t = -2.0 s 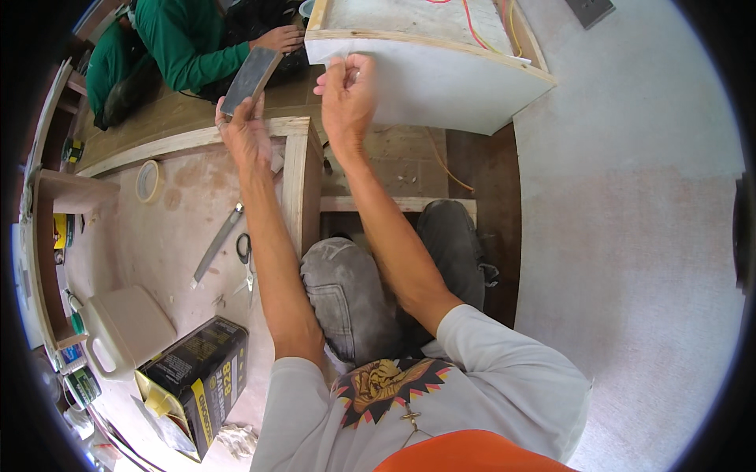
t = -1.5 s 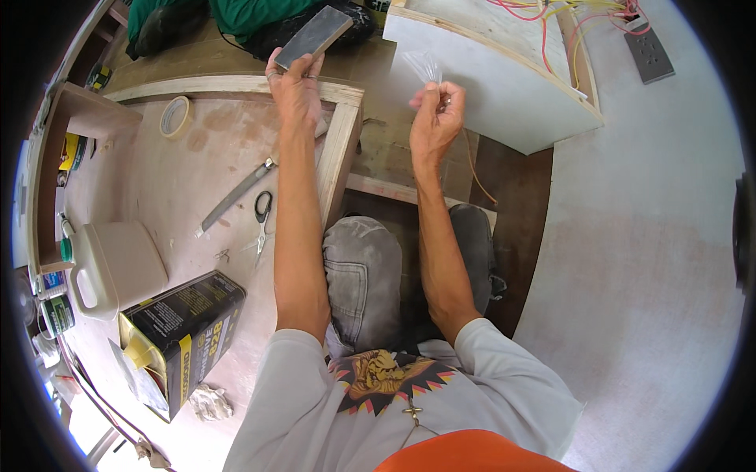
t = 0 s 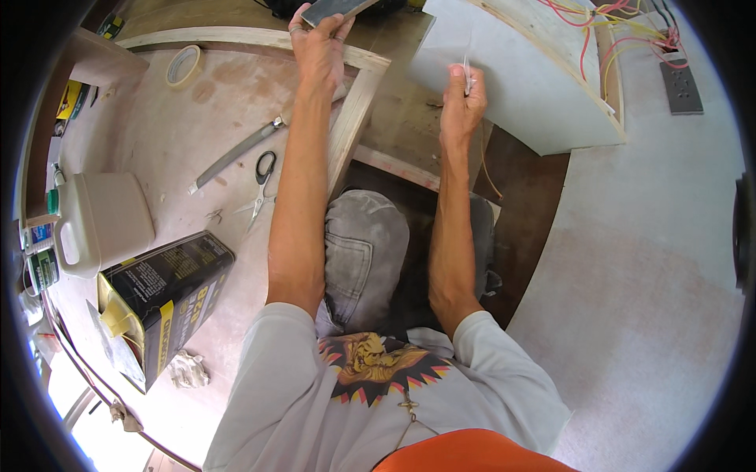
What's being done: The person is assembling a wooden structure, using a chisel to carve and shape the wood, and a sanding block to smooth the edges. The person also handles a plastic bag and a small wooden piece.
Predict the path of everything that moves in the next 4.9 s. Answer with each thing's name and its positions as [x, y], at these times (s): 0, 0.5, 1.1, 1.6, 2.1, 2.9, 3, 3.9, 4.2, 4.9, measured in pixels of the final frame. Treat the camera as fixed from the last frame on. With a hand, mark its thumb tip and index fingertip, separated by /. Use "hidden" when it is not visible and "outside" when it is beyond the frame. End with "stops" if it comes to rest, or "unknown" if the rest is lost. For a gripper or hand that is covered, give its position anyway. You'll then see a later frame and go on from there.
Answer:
dark gray sanding block: [337, 8] hidden hidden hidden hidden [341, 14] [340, 16] [334, 16] [355, 2] [360, 2]
clear plastic protective film: [458, 59] [471, 72] [471, 72] [461, 67] [460, 63] [456, 68] [455, 69] [461, 76] [464, 75] [455, 68]
right hand: [454, 69]/[448, 73] [474, 68]/[465, 64] [490, 80]/[469, 90] [428, 64]/[429, 71] [451, 78]/[447, 82] [415, 76]/[414, 86] [416, 77]/[414, 86] [450, 104]/[454, 111] [460, 91]/[472, 95] [452, 105]/[434, 104]

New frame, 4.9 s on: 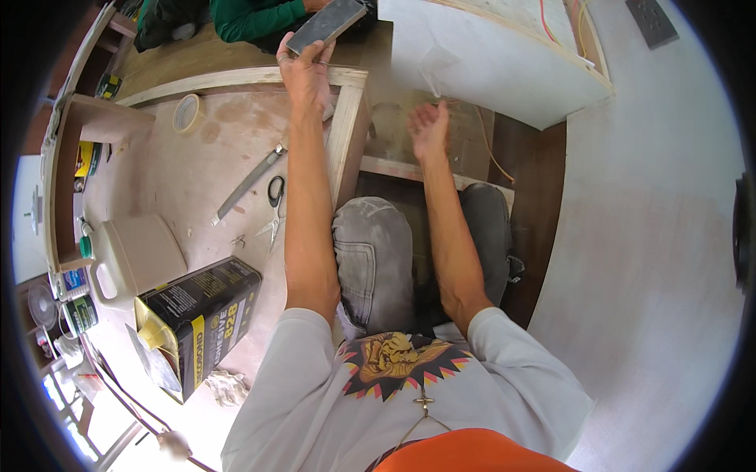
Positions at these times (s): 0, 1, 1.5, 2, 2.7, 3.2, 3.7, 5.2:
clear plastic protective film: [437, 65] [437, 65] [431, 65] [426, 71] [426, 66] [425, 74] [426, 57] [413, 50]
right hand: [441, 100]/[425, 104] [421, 91]/[413, 85] [425, 89]/[422, 92] [437, 111]/[423, 114] [445, 89]/[439, 96] [439, 128]/[428, 129] [415, 55]/[439, 52] [427, 31]/[419, 34]

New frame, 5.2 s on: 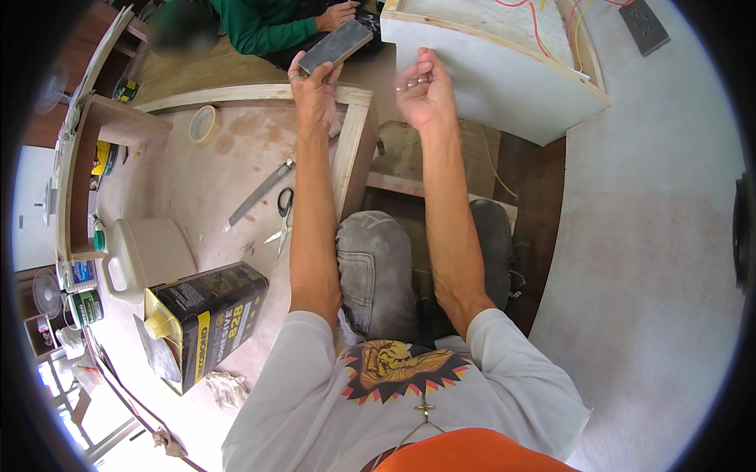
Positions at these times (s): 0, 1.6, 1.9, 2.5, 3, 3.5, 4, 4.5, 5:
clear plastic protective film: [418, 68] [423, 72] [413, 69] [434, 61] [425, 82] [434, 85] [445, 86] [438, 82] [460, 85]
right hand: [430, 50]/[423, 53] [448, 53]/[441, 58] [442, 37]/[416, 34] [455, 52]/[456, 57] [441, 43]/[458, 51] [464, 63]/[461, 72] [494, 84]/[501, 87] [469, 50]/[473, 63] [479, 94]/[477, 101]

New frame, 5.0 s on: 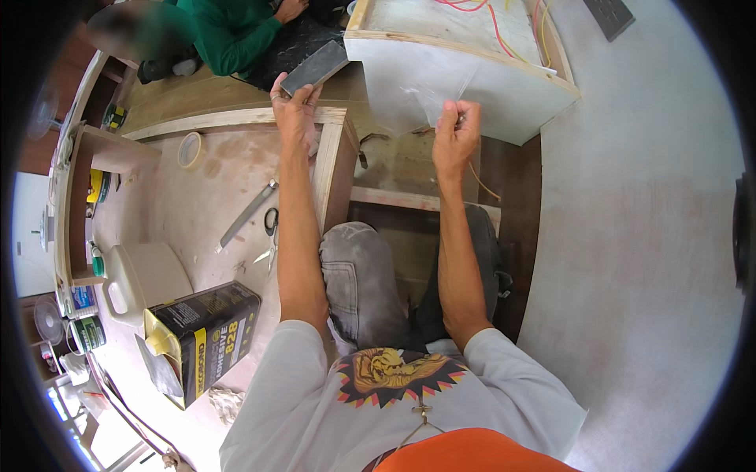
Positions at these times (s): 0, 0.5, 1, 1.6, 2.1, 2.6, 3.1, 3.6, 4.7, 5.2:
right hand: [449, 101]/[449, 108] [465, 63]/[477, 69] [458, 97]/[456, 104] [467, 85]/[480, 89] [477, 65]/[484, 68] [479, 66]/[481, 70] [477, 66]/[485, 69] [485, 72]/[485, 75] [493, 85]/[490, 91] [500, 78]/[502, 79]

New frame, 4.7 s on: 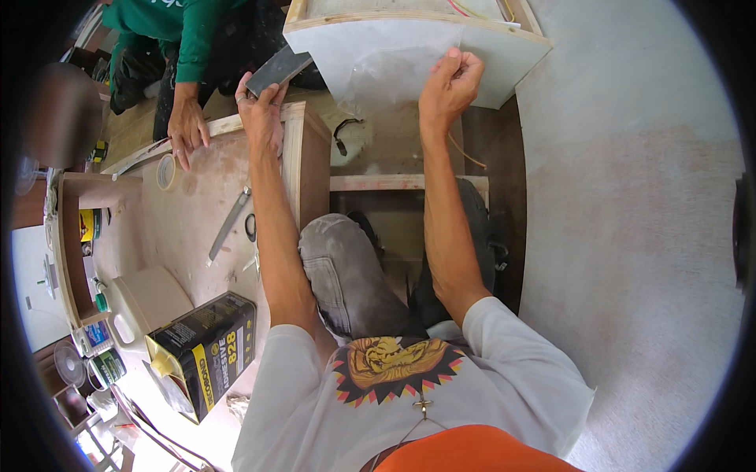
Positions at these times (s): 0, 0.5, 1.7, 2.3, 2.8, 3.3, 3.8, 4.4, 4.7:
clear plastic protective film: [396, 73] [383, 77] [389, 70] [398, 69] [400, 70] [405, 70] [411, 67] stops
right hand: [454, 50]/[453, 57] [460, 41]/[463, 42] [462, 36]/[471, 45] [493, 60]/[486, 62] [496, 42]/[490, 49] [506, 42]/[503, 47] [520, 58]/[509, 61] [516, 64]/[506, 70] [526, 49]/[515, 54]

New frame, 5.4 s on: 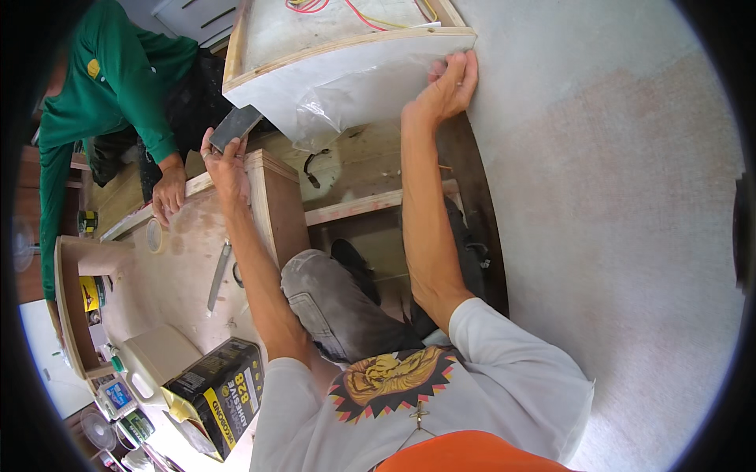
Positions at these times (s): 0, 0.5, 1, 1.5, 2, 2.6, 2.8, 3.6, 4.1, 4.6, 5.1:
right hand: [465, 57]/[460, 55] [466, 52]/[455, 47] [472, 61]/[458, 60] [453, 80]/[444, 87] [452, 104]/[435, 103] [426, 94]/[420, 112] [425, 112]/[420, 128] [456, 68]/[442, 76] [449, 94]/[437, 103] [442, 112]/[437, 111] [454, 94]/[446, 91]

